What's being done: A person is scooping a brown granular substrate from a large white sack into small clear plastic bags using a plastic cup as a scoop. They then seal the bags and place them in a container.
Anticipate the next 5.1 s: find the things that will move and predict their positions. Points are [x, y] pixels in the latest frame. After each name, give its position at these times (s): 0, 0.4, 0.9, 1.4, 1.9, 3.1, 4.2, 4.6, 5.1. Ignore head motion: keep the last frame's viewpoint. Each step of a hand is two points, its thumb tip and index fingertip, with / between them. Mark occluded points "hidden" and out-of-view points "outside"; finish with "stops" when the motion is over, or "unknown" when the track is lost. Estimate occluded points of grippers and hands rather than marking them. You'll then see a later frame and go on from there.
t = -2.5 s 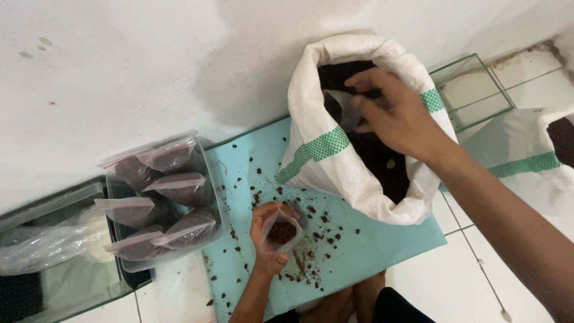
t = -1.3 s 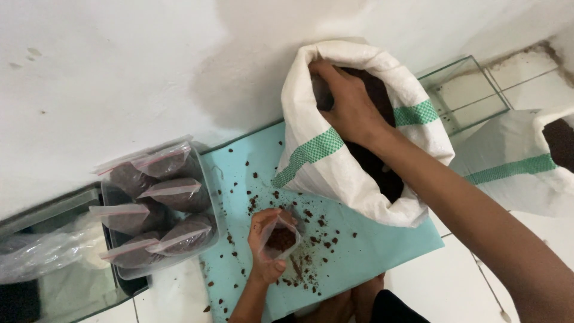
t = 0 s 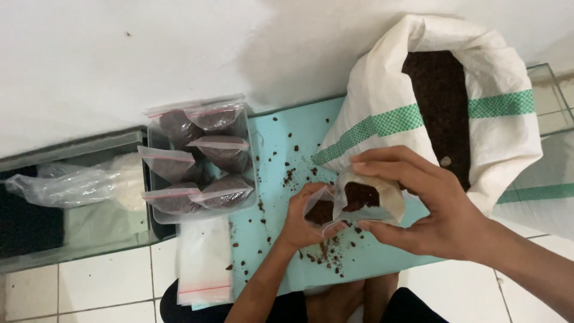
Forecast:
clear plastic scoop cup: [370, 197] [362, 190] [355, 196] [356, 187] [354, 182] [360, 175] [346, 181] stops
left hand: [343, 224]/[331, 188] [347, 228]/[336, 189] [341, 221]/[328, 189] [343, 227]/[331, 186] [347, 217]/[325, 179] [341, 216]/[324, 181] [338, 213]/[322, 177] [342, 216]/[320, 171] [344, 215]/[321, 173]
right hand: [361, 226]/[355, 167] [353, 217]/[350, 167] [351, 221]/[344, 161] [350, 214]/[342, 161] [349, 205]/[341, 161] [357, 201]/[351, 154] [348, 204]/[333, 160] [350, 204]/[343, 147] [350, 202]/[343, 158]

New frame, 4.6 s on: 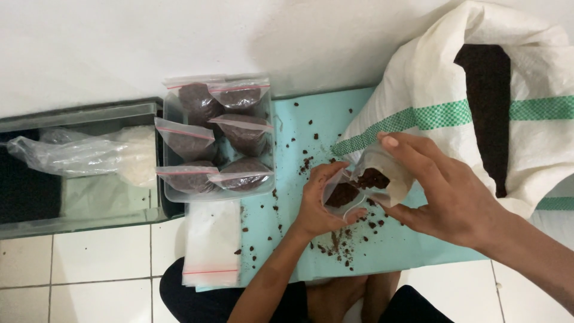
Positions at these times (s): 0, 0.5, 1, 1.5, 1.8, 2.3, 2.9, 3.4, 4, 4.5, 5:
right hand: [378, 202]/[386, 140] [380, 199]/[387, 152] [376, 194]/[381, 162] [372, 195]/[377, 153] [371, 196]/[392, 150] [371, 198]/[375, 157] [372, 191]/[380, 150] [377, 188]/[393, 153] [376, 202]/[394, 135] [375, 196]/[401, 142] [377, 192]/[381, 158]

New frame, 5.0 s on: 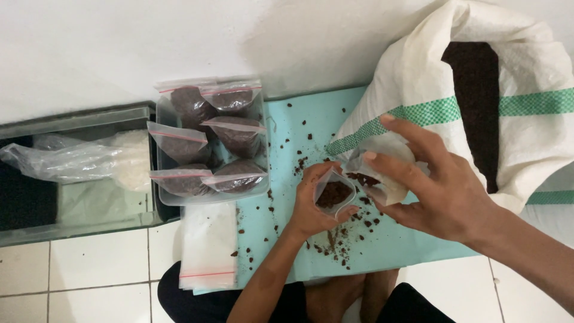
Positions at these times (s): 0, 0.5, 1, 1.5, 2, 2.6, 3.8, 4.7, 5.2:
clear plastic scoop cup: [381, 169] [382, 171] [384, 172] [387, 170] [374, 178] [377, 173] [386, 176] [386, 180] [388, 173]
right hand: [368, 191]/[371, 158] [369, 198]/[387, 143] [373, 199]/[388, 142] [380, 202]/[439, 128] [368, 210]/[376, 152] [368, 200]/[372, 155] [374, 210]/[381, 148] [375, 211]/[384, 154] [380, 202]/[402, 140]

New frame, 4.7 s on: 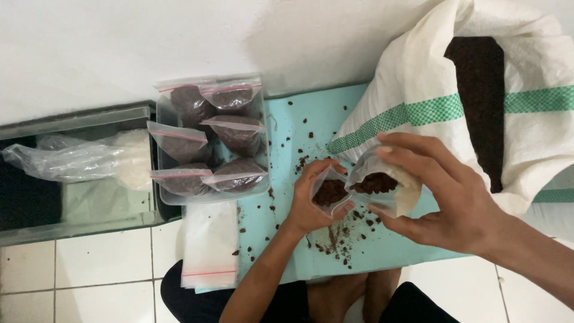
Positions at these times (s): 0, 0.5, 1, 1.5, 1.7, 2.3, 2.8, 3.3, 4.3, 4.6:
clear plastic scoop cup: [385, 179] [387, 173] [386, 177] [385, 177] [390, 172] [382, 177] [379, 181] [380, 176] [384, 182] [398, 184]
left hand: [351, 202]/[334, 161] [352, 205]/[342, 167] [355, 205]/[344, 168] [354, 205]/[344, 167] [356, 209]/[343, 168] [357, 208]/[343, 165] [355, 208]/[341, 170] [354, 211]/[343, 172] [359, 201]/[343, 176] [368, 204]/[351, 169]
right hand: [373, 212]/[382, 153] [379, 202]/[401, 140] [373, 207]/[393, 150] [372, 206]/[389, 152] [376, 200]/[398, 154] [370, 208]/[389, 158] [369, 207]/[378, 164] [370, 204]/[385, 156] [377, 215]/[388, 142] [391, 214]/[399, 156]

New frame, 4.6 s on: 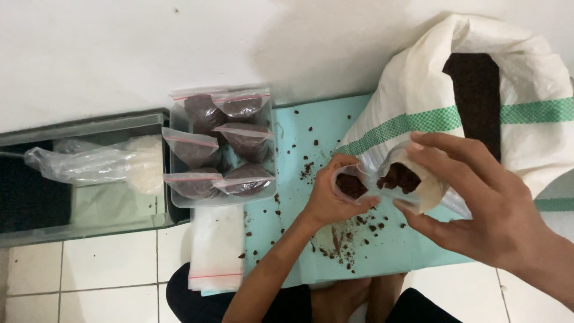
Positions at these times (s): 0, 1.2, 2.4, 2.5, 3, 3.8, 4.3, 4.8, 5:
clear plastic scoop cup: [410, 178] [403, 166] [408, 160] [409, 161] [410, 162] [410, 166] stops
right hand: [402, 208]/[411, 150] [392, 194]/[410, 133] [397, 192]/[415, 129] [396, 193]/[413, 135] [399, 198]/[451, 104] [397, 197]/[410, 137] [399, 196]/[418, 126] [394, 200]/[407, 140] [399, 198]/[411, 142]

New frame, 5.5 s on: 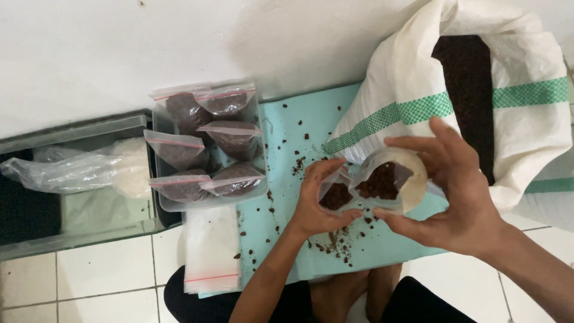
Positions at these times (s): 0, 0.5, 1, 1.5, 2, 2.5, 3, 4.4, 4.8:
clear plastic scoop cup: [389, 179] [397, 173] [384, 189] [380, 182] [375, 188] [375, 186] [371, 187] [377, 185] [375, 185]
left hand: [360, 210]/[342, 162] [356, 215]/[330, 153] [356, 214]/[328, 153] [357, 215]/[342, 167] [354, 216]/[342, 171] [352, 211]/[340, 171] [354, 212]/[340, 176] stops
right hand: [382, 220]/[434, 123] [383, 205]/[410, 143] [372, 219]/[395, 166] [374, 217]/[385, 142] [372, 214]/[368, 170] [368, 222]/[379, 148] [366, 212]/[368, 165] [369, 210]/[370, 166] [371, 213]/[374, 164]

